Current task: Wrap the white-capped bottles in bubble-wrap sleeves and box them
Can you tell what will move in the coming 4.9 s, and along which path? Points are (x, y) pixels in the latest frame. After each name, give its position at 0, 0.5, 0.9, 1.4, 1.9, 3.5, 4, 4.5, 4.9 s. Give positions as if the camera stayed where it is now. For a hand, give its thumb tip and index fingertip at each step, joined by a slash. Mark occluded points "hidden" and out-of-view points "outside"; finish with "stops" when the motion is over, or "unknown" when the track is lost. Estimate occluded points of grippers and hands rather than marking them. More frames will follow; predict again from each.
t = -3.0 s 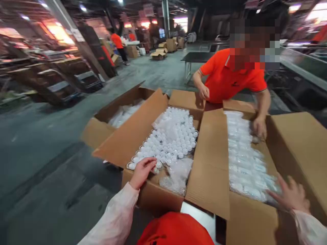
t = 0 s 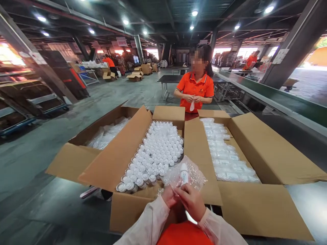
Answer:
bubble-wrap sleeve: (186, 176) (183, 179) (180, 190) (185, 173) (180, 177) hidden hidden hidden hidden
white-capped bottle: (184, 174) (190, 179) (180, 198) (185, 187) (181, 184) hidden hidden hidden hidden
bubble-wrap sleeve: hidden hidden hidden hidden hidden hidden (169, 177) (178, 175) (191, 181)
right hand: (180, 194)/(174, 189) (174, 201)/(169, 197) (189, 197)/(180, 172) (192, 180)/(194, 183) (189, 187)/(188, 189) unknown

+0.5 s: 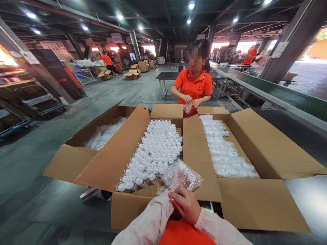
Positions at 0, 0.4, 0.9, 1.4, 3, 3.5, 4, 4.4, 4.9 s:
bubble-wrap sleeve: (182, 178) (178, 188) (183, 171) (179, 175) hidden hidden hidden hidden hidden
white-capped bottle: (189, 177) (178, 197) (184, 186) (180, 183) hidden hidden hidden hidden hidden
bubble-wrap sleeve: hidden hidden hidden hidden hidden (168, 176) (177, 174) (190, 179) (194, 171)
white-capped bottle: hidden hidden hidden hidden hidden hidden hidden (144, 176) (138, 165)
right hand: (173, 199)/(167, 196) (187, 195)/(178, 170) (191, 178)/(193, 181) (187, 186)/(187, 187) unknown

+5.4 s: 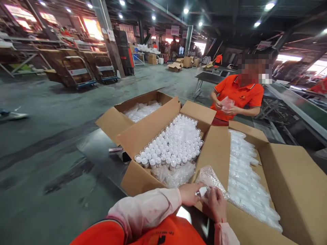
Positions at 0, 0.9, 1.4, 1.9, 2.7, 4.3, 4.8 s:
bubble-wrap sleeve: (212, 182) (210, 180) (201, 183) (196, 187) (189, 195) (258, 174) hidden
white-capped bottle: (202, 192) (203, 178) (202, 183) (205, 196) (190, 195) (258, 174) hidden
right hand: (210, 187)/(207, 188) (200, 198)/(196, 187) (188, 206)/(183, 194) (204, 200)/(201, 188) (200, 205)/(200, 187) (252, 175)/(252, 170) unknown

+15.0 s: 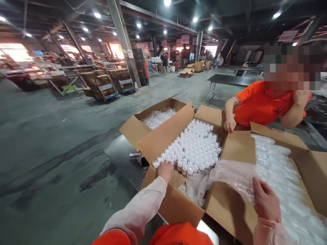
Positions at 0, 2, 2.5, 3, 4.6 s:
bubble-wrap sleeve: (234, 177) (220, 199) (224, 177) (220, 186) hidden
white-capped bottle: (167, 163) (218, 202) (218, 192) (225, 198) hidden
right hand: (250, 177)/(249, 180) (222, 209)/(226, 181) (232, 195)/(229, 193) (228, 202)/(226, 193) (276, 162)/(278, 162)

